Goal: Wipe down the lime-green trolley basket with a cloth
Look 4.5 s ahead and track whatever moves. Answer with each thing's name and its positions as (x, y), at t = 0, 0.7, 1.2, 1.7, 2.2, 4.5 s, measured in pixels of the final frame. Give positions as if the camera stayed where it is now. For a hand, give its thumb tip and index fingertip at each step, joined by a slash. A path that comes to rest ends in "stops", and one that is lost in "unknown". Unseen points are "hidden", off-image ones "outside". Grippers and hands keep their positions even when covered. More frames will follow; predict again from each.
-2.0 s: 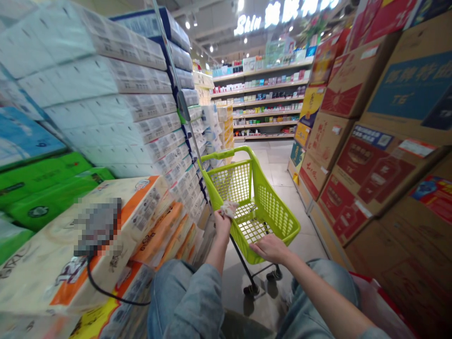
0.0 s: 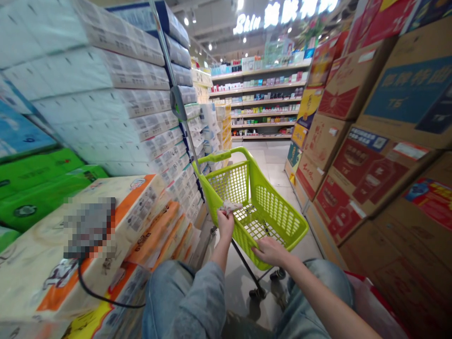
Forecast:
left hand: (230, 211)/(228, 214) (224, 209)/(221, 205) (227, 212)/(225, 203) (232, 219)/(230, 209) (231, 219)/(229, 208) unknown
right hand: (254, 247)/(258, 252) (254, 247)/(261, 252) (255, 247)/(261, 252) (255, 245)/(261, 250) (255, 245)/(262, 251) (258, 231)/(261, 235)

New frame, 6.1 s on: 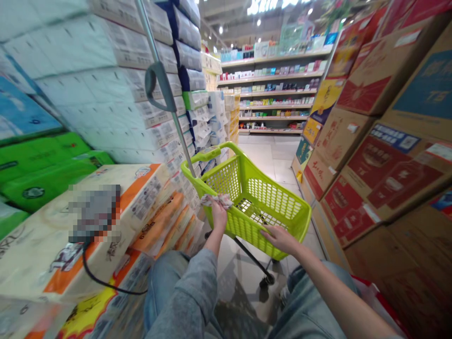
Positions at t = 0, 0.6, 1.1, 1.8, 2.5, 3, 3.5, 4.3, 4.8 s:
lime-green shopping trolley: (249, 201) (245, 202) (247, 202) (245, 201) (244, 203) (242, 204) (238, 204) (243, 202) (243, 203)
crumpled whitish cloth: (218, 201) (215, 202) (232, 215) (235, 218) (216, 207) (199, 197) (208, 202) (205, 195) (220, 215)
left hand: (219, 202)/(209, 194) (214, 201)/(204, 194) (231, 215)/(223, 204) (237, 220)/(224, 207) (215, 207)/(206, 198) (193, 194)/(193, 195) (209, 205)/(203, 199) (202, 196)/(201, 196) (221, 216)/(220, 213)

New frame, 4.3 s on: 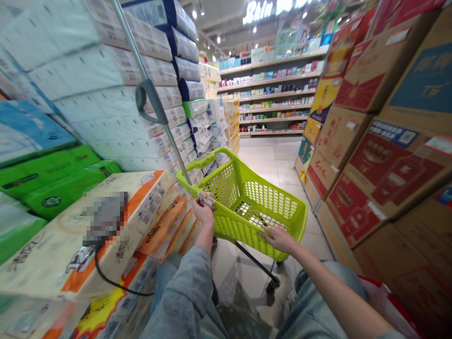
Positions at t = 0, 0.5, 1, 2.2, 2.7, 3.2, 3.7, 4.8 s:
lime-green shopping trolley: (244, 204) (244, 205) (245, 204) (253, 203) stops
crumpled whitish cloth: (206, 199) (222, 218) (218, 220) (234, 216) (207, 207) (214, 209) (226, 211) hidden
left hand: (204, 200)/(203, 200) (223, 219)/(222, 216) (215, 219)/(216, 214) (229, 213)/(229, 213) (204, 203)/(203, 203) (211, 210)/(208, 209) (222, 208)/(221, 206) unknown
right hand: (260, 233)/(261, 237) (261, 233)/(263, 237) (265, 232)/(270, 238) (256, 217)/(259, 225) (259, 218)/(262, 226) (261, 218)/(265, 227) stops

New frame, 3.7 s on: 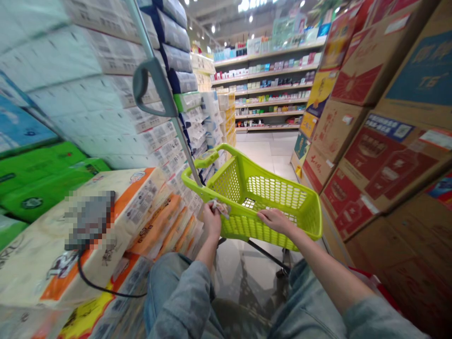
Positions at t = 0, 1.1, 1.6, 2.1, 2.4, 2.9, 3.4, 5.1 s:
crumpled whitish cloth: (220, 208) hidden (202, 208) (203, 213) (188, 191) (197, 190) (204, 190) (183, 195)
right hand: (258, 214)/(262, 223) (259, 216)/(263, 224) (259, 216)/(263, 224) (260, 216)/(264, 224) (260, 217)/(264, 225) (263, 214)/(267, 222) (261, 208)/(262, 213) (236, 202)/(242, 214)

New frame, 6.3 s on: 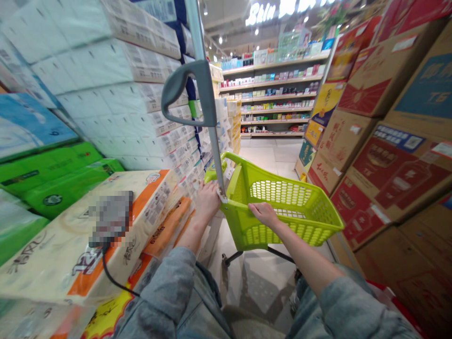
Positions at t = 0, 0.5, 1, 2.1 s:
lime-green shopping trolley: (266, 206) (266, 208) (264, 204) (253, 197)
crumpled whitish cloth: (219, 193) (221, 202) (222, 198) (216, 201)
left hand: (219, 192)/(221, 189) (215, 205)/(217, 201) (221, 201)/(219, 197) (215, 206)/(221, 197)
right hand: (249, 205)/(255, 216) (249, 207)/(255, 219) (249, 203)/(253, 213) (244, 195)/(246, 207)

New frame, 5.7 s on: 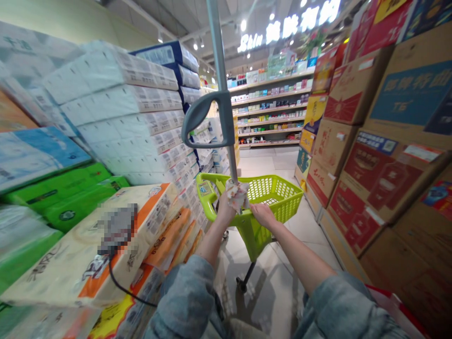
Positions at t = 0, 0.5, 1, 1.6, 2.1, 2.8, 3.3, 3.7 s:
crumpled whitish cloth: hidden hidden (239, 215) (215, 223) (224, 231) (247, 216) (224, 209) (239, 228)
right hand: (250, 206)/(251, 213) (252, 206)/(253, 215) (254, 207)/(254, 217) (255, 207)/(255, 217) (256, 205)/(257, 215) (260, 205)/(250, 204) (263, 205)/(259, 214) (268, 205)/(264, 215)

